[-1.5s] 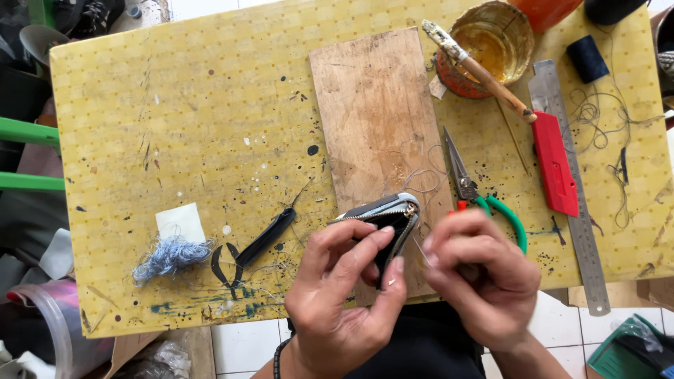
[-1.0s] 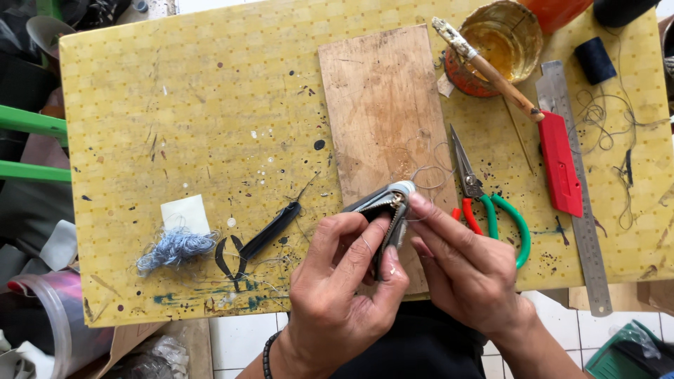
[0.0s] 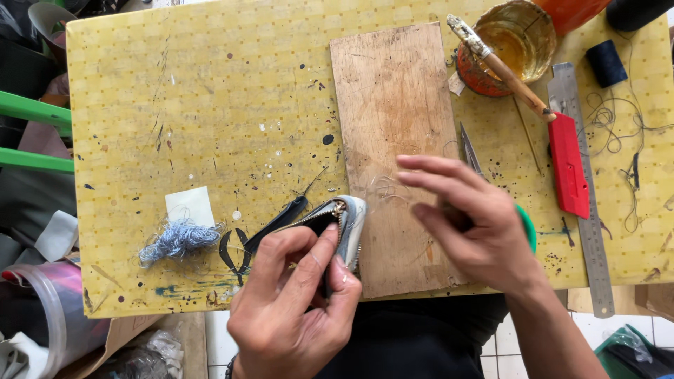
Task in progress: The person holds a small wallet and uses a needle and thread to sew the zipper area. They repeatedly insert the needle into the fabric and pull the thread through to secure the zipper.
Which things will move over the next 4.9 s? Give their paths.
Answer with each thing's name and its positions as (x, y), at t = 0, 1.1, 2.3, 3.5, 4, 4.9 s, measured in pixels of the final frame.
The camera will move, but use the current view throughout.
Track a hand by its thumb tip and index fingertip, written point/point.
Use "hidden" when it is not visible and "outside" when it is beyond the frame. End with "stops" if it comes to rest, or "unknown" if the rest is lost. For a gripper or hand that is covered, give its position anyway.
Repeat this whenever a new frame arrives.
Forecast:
small blue and white zip wallet: (337, 226) (321, 238) (382, 231) (392, 231) (394, 227) (382, 222)
sewing needle with brown handle: (455, 216) (416, 222) (457, 251) (432, 266) (434, 261) (417, 255)
thin grey sewing thread: (388, 189) (368, 211) (423, 195) (421, 204) (422, 203) (412, 198)
left hand: (330, 255)/(335, 234) (302, 273)/(320, 244) (376, 251)/(338, 294) (380, 245)/(382, 235) (376, 245)/(387, 241) (371, 237)/(375, 223)
right hand: (416, 212)/(400, 186) (374, 223)/(368, 216) (414, 251)/(423, 220) (405, 258)/(402, 252) (401, 254)/(397, 246) (403, 262)/(393, 239)

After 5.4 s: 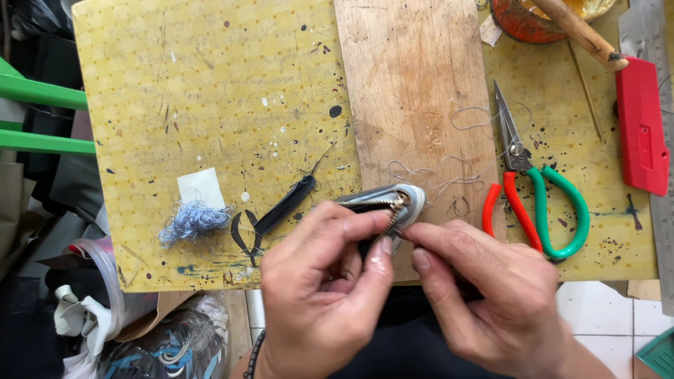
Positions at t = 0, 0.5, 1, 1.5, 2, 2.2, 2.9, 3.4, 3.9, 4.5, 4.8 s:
small blue and white zip wallet: (385, 211) (390, 220) (395, 236) (403, 231) (383, 232) (378, 233) (396, 235) (390, 229) (394, 227) (400, 228) (391, 219)
sewing needle with brown handle: (437, 258) (475, 276) (498, 272) (502, 272) (478, 276) (462, 284) (469, 278) (476, 284) (489, 263) (494, 282) (479, 263)
thin grey sewing thread: (423, 181) (424, 175) (412, 181) (402, 185) (411, 180) (414, 179) (427, 183) (432, 185) (435, 186) (438, 190) (433, 183)
left hand: (390, 247)/(392, 225) (421, 266)/(430, 246) (390, 297)/(388, 273) (401, 342)/(406, 327) (413, 287)/(419, 273) (392, 286)/(402, 265) (407, 274)/(396, 253) (384, 255)/(379, 228) (394, 255)/(387, 229) (409, 251)/(404, 230) (385, 232)/(389, 213)
right hand: (420, 264)/(405, 234) (452, 272)/(445, 263) (462, 272)/(461, 274) (469, 274)/(473, 275) (451, 275)/(455, 263) (430, 264)/(429, 261) (434, 278)/(436, 267) (432, 285)/(435, 281) (432, 268)/(450, 227) (501, 260)/(493, 264) (444, 240)/(438, 195)

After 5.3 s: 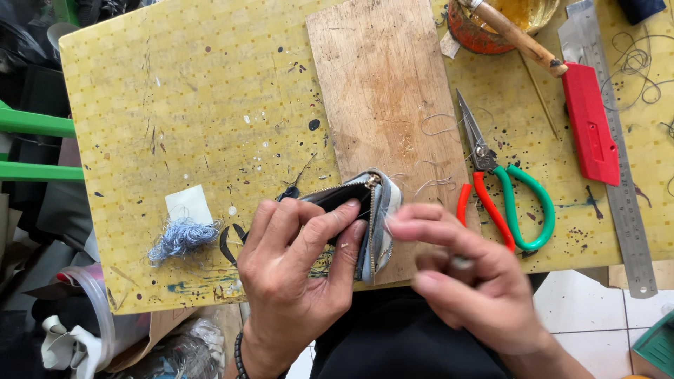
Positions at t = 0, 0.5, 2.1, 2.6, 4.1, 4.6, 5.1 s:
small blue and white zip wallet: (360, 216) (357, 219) (346, 219) (339, 218) (350, 232) (352, 235) (346, 232)
sewing needle with brown handle: (448, 263) (621, 213) (622, 213) (461, 212) (428, 261) (428, 270) (406, 264)
thin grey sewing thread: (419, 189) (439, 182) (488, 184) (478, 183) (445, 181) stops
left hand: (358, 223)/(357, 210) (348, 225)/(345, 215) (321, 224)/(317, 215) (318, 227)/(314, 215) (328, 263)/(334, 253) (337, 268)/(331, 257) (345, 278)/(331, 260)
right hand: (432, 278)/(410, 234) (613, 160)/(626, 96) (527, 180)/(534, 167) (429, 201)/(432, 198) (385, 250)/(387, 244) (380, 262)/(381, 253) (366, 263)/(364, 253)

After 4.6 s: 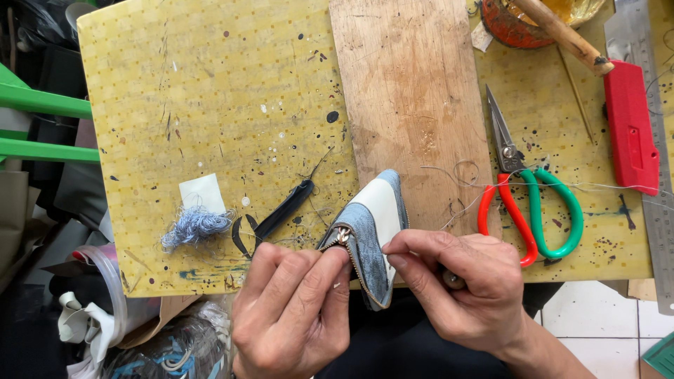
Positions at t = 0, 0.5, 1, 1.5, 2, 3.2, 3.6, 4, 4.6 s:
small blue and white zip wallet: (365, 234) (358, 230) (355, 228) (358, 227) (360, 227) (389, 230) (391, 231) (383, 226) (374, 221)
sewing needle with brown handle: (442, 274) (419, 266) (409, 276) (406, 264) (412, 262) (492, 277) (496, 276) (476, 273) (453, 277)
thin grey sewing thread: (469, 181) (469, 181) (469, 181) (469, 181) (469, 181) (451, 177) (449, 179) (455, 179) (459, 175)
left hand: (348, 268)/(342, 256) (356, 279)/(342, 258) (337, 259)/(334, 239) (344, 258)/(347, 239) (352, 259)/(354, 241) (391, 298)/(394, 293) (397, 325)/(406, 314) (383, 283)/(406, 258) (401, 290)/(391, 256)
right hand: (392, 262)/(393, 254) (378, 262)/(375, 253) (385, 285)/(378, 250) (379, 273)/(372, 258) (391, 266)/(383, 252) (454, 275)/(456, 273) (463, 273)/(465, 274) (444, 269)/(439, 266) (423, 253)/(421, 252)

